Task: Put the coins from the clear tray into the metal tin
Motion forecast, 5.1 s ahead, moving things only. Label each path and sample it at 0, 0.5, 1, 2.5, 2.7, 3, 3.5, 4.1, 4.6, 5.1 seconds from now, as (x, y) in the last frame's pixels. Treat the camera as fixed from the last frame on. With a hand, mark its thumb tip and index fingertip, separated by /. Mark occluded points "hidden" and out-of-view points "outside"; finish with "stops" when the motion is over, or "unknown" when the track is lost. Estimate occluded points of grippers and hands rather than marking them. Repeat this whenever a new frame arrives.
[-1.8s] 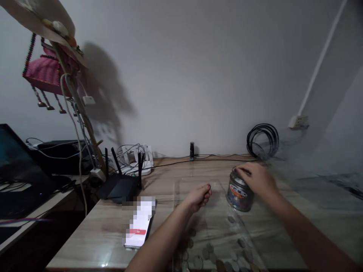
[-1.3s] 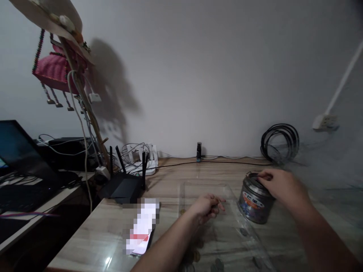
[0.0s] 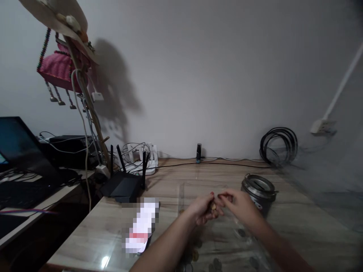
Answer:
left hand: (213, 193)/(224, 205) (217, 200)/(221, 197) (209, 191)/(221, 199) (189, 181)/(194, 180) (185, 181)/(189, 181) (183, 212)/(183, 210) (200, 217)/(200, 224) (186, 227)/(187, 229) (195, 229)/(191, 224) (192, 222)/(188, 219)
right hand: (224, 194)/(221, 198) (231, 190)/(228, 190) (259, 181)/(260, 183) (260, 179)/(260, 182) (248, 181)/(248, 183) (236, 218)/(233, 218) (239, 229)/(235, 230) (240, 239)/(235, 236) unknown

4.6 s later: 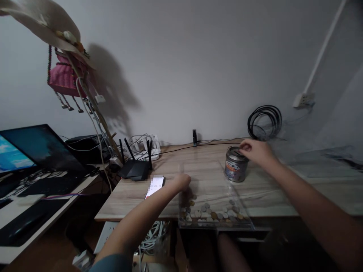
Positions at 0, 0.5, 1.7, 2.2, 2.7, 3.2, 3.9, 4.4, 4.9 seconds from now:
left hand: (192, 189)/(189, 186) (189, 184)/(186, 182) (178, 182)/(179, 180) (175, 184)/(175, 182) (172, 185)/(172, 183) (178, 188)/(178, 185) (179, 183)/(178, 189) (187, 190)/(187, 192) (177, 187)/(177, 185)

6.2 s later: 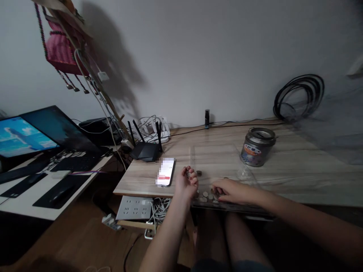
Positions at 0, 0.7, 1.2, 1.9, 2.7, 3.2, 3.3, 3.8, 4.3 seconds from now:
handful of coins: (189, 175) (192, 179) (187, 179) (193, 178) (218, 168) (223, 169) (223, 168) (222, 178) (225, 174)
left hand: (188, 167)/(188, 168) (192, 172)/(191, 172) (187, 173)/(186, 172) (192, 172)/(191, 171) (217, 168)/(221, 167) (225, 167)/(226, 171) (224, 167)/(226, 170) (225, 176)/(227, 170) (223, 170)/(230, 171)
right hand: (222, 200)/(217, 199) (229, 202)/(219, 199) (206, 180)/(202, 177) (209, 184)/(212, 180) (259, 130)/(258, 131) (259, 131)/(260, 132) (257, 130)/(258, 131) (259, 130)/(259, 131) (224, 167)/(223, 171)

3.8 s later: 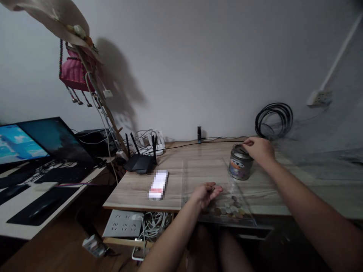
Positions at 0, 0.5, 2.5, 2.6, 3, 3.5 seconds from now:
left hand: (213, 189)/(215, 183) (212, 182)/(217, 183) (205, 177)/(214, 180) (203, 177)/(213, 180) (197, 173)/(210, 173) (206, 188)/(209, 185)
right hand: (241, 147)/(241, 147) (212, 179)/(211, 183) unknown

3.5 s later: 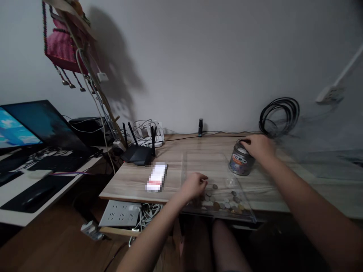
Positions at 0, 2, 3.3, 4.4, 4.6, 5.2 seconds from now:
handful of coins: hidden hidden (195, 191) (187, 184) (187, 184) (178, 184)
left hand: (206, 183)/(209, 180) (205, 162)/(209, 162) (194, 185)/(197, 182) (186, 179)/(187, 176) (187, 179)/(187, 175) (178, 179)/(179, 175)

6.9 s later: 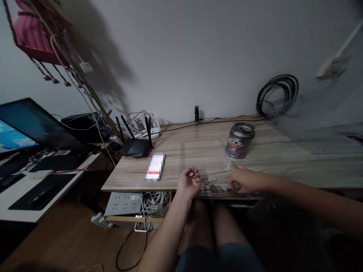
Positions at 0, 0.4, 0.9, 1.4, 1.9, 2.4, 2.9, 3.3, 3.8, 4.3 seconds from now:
handful of coins: (191, 175) (190, 174) (188, 174) (188, 174) (212, 169) (208, 146) (203, 144) (205, 147) (203, 146) (208, 143)
left hand: (193, 169)/(192, 169) (191, 169)/(191, 169) (190, 169)/(189, 169) (190, 170)/(189, 169) (209, 166)/(212, 162) (207, 143)/(211, 142) (205, 134)/(206, 143) (209, 142)/(208, 145) (208, 140)/(210, 143) (207, 145)/(211, 143)

